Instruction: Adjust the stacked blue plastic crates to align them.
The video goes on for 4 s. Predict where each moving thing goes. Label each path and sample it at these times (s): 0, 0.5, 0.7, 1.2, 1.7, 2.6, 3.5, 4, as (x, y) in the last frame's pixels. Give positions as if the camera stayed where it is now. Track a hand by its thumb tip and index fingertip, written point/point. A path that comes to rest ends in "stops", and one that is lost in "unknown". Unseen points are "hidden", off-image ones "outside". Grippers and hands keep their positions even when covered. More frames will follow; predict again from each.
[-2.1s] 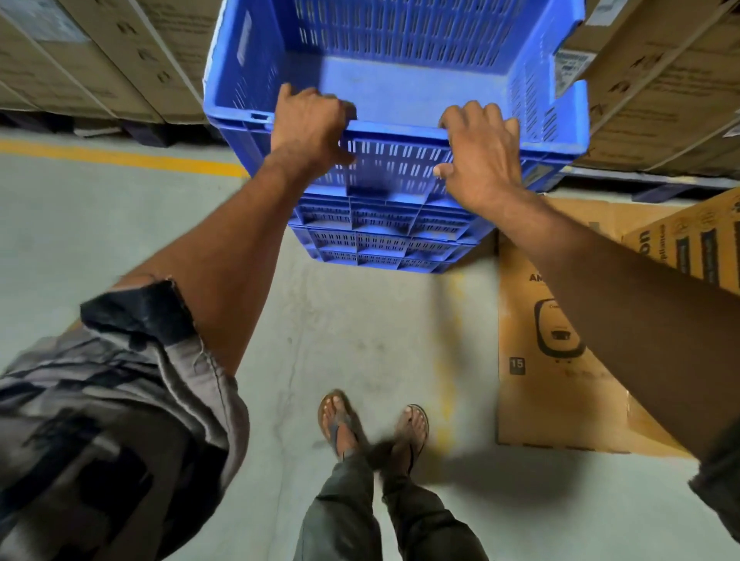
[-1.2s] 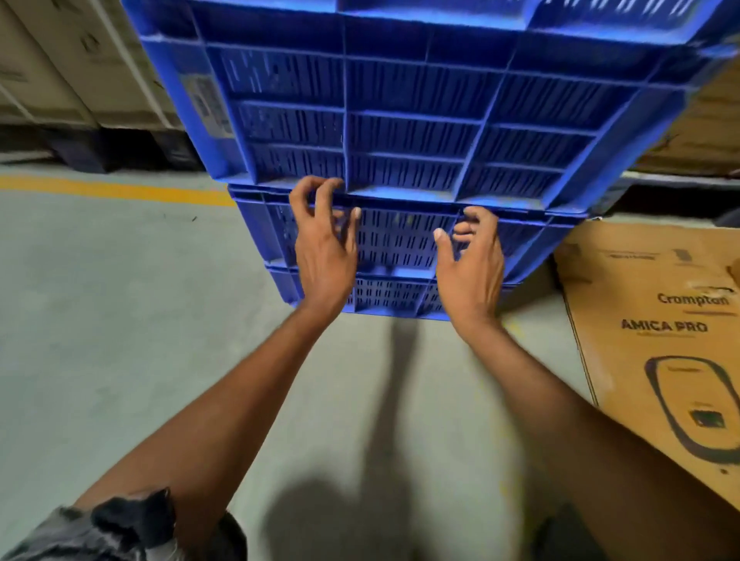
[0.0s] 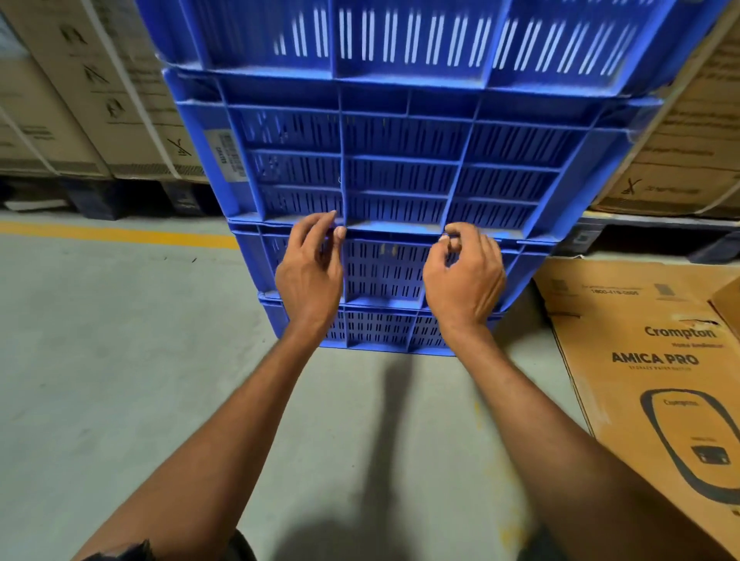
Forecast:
blue plastic crate: (410, 32) outside outside (413, 37) hidden hidden hidden hidden
left hand: (339, 227)/(336, 215) (355, 64)/(324, 34) (340, 98)/(323, 36) (349, 236)/(329, 207) (335, 336)/(338, 296) (349, 303)/(339, 298) (426, 301)/(415, 309) (420, 299)/(416, 305)
right hand: (448, 236)/(447, 234) (486, 100)/(502, 80) (482, 107)/(499, 82) (441, 248)/(456, 241) (419, 328)/(424, 308) (431, 312)/(430, 323) (468, 306)/(473, 315) (480, 300)/(508, 304)

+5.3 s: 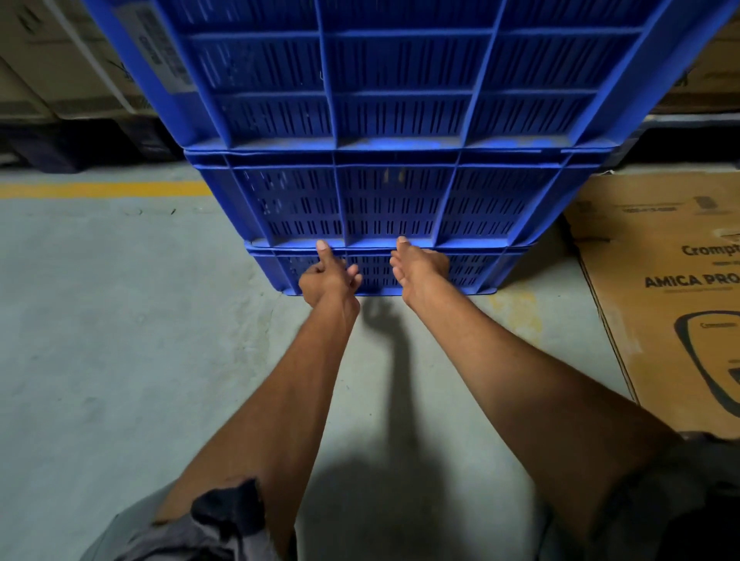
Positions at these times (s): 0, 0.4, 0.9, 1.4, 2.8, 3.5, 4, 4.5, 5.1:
left hand: (326, 242)/(341, 263) (325, 243)/(329, 252) (264, 234)/(254, 229) (259, 241)/(259, 242) (189, 137)/(184, 152) (211, 122)/(197, 150) outside outside unknown
right hand: (400, 239)/(398, 253) (401, 242)/(397, 253) (328, 230)/(348, 245) (345, 232)/(357, 239) (307, 151)/(321, 151) (324, 136)/(349, 143) outside outside unknown

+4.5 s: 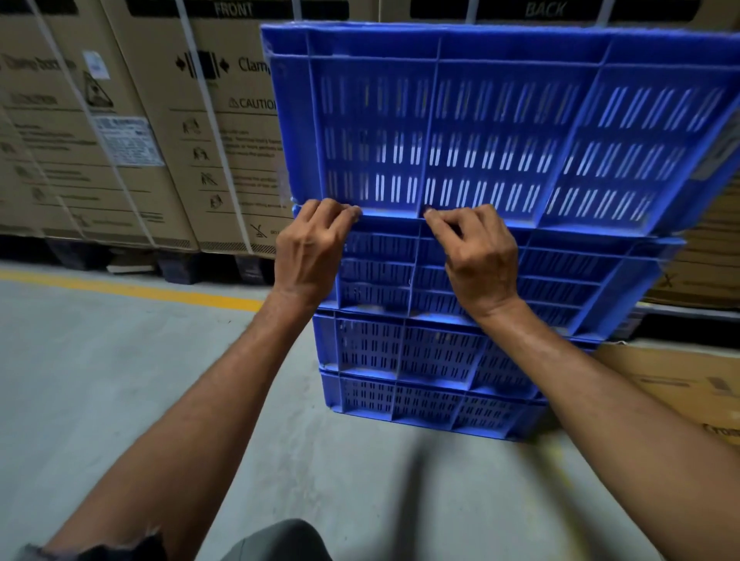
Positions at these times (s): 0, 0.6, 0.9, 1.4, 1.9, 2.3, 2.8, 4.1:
blue plastic crate: (491, 130) (501, 126) (491, 126) (489, 112) (489, 112) (489, 112) (472, 134) outside
left hand: (338, 213)/(345, 207) outside/(422, 42) (428, 0)/(403, 64) (366, 53)/(338, 27) (368, 46)/(343, 31) (379, 22)/outside (404, 201)/(412, 156) (305, 53)/(321, 58)
right hand: (452, 217)/(440, 203) (496, 39)/(523, 22) (508, 17)/(512, 52) (499, 30)/(489, 66) (461, 8)/(468, 57) (428, 81)/(446, 59) (449, 193)/(451, 155) (465, 25)/(487, 81)

